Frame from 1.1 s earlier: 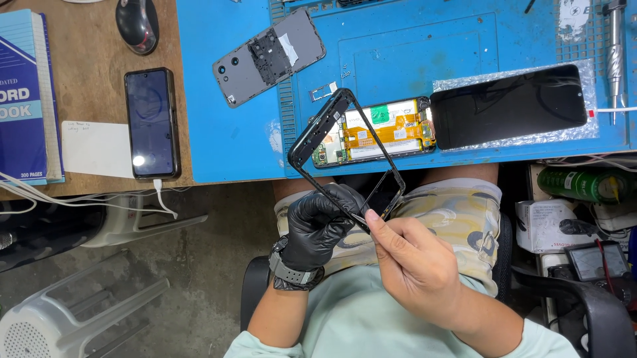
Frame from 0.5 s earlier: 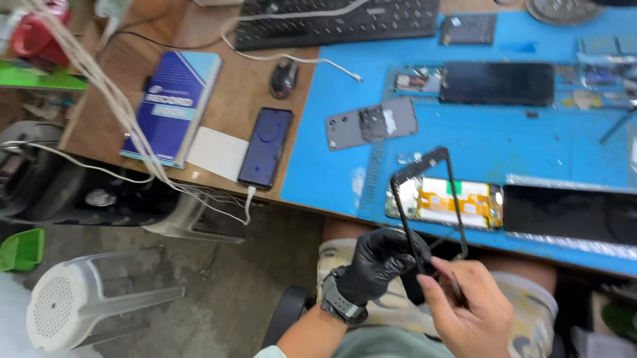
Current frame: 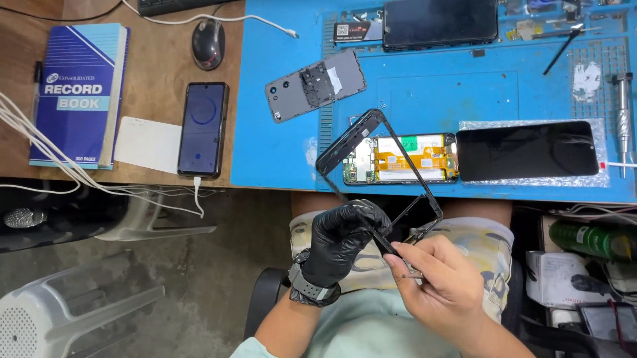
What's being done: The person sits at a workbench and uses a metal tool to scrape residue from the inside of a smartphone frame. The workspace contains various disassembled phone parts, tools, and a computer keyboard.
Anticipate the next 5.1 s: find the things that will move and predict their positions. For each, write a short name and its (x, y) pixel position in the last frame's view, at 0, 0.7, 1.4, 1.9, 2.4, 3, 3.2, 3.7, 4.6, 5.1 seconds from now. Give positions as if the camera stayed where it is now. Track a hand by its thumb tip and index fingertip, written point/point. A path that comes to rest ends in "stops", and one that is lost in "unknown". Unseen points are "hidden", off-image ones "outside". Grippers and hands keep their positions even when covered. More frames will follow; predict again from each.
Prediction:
thin metal scraping tool: (415, 274) (413, 277) (412, 274) (394, 258) (376, 243) (381, 240) (381, 237) (379, 231) (381, 233) (378, 229)
left hand: (370, 228)/(372, 218) (358, 216)/(374, 219) (360, 227)/(360, 220) (363, 233)/(364, 224) (368, 235)/(369, 225) (363, 225)/(361, 218) (358, 223)/(356, 218) (369, 224)/(368, 219) (367, 229)/(371, 220) (376, 230)/(377, 224)
right hand: (392, 259)/(397, 245) (395, 258)/(397, 248) (395, 272)/(412, 229) (412, 268)/(393, 243) (411, 268)/(389, 243) (409, 257)/(392, 239) (409, 256)/(392, 238) (411, 249)/(389, 230) (412, 254)/(390, 234) (404, 249)/(388, 230)

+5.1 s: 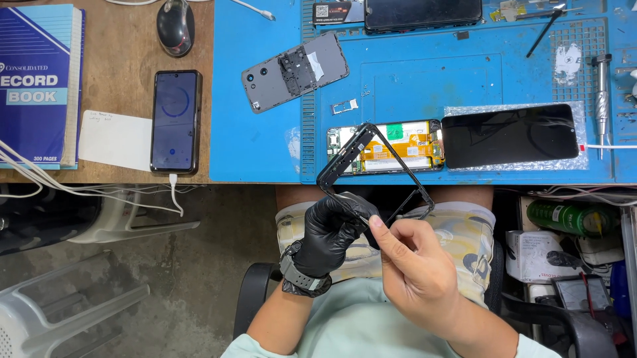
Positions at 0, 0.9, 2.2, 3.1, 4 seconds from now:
thin metal scraping tool: (366, 222) (367, 228) (369, 231) (398, 249) (371, 229)
left hand: (364, 223)/(366, 217) (356, 222)/(359, 215) (356, 225)/(363, 222) (354, 221)/(358, 214) (356, 222)/(345, 210)
right hand: (393, 241)/(377, 223) (393, 245)/(377, 226) (397, 244)/(381, 231) (381, 246)/(389, 224) (402, 238)/(383, 218)

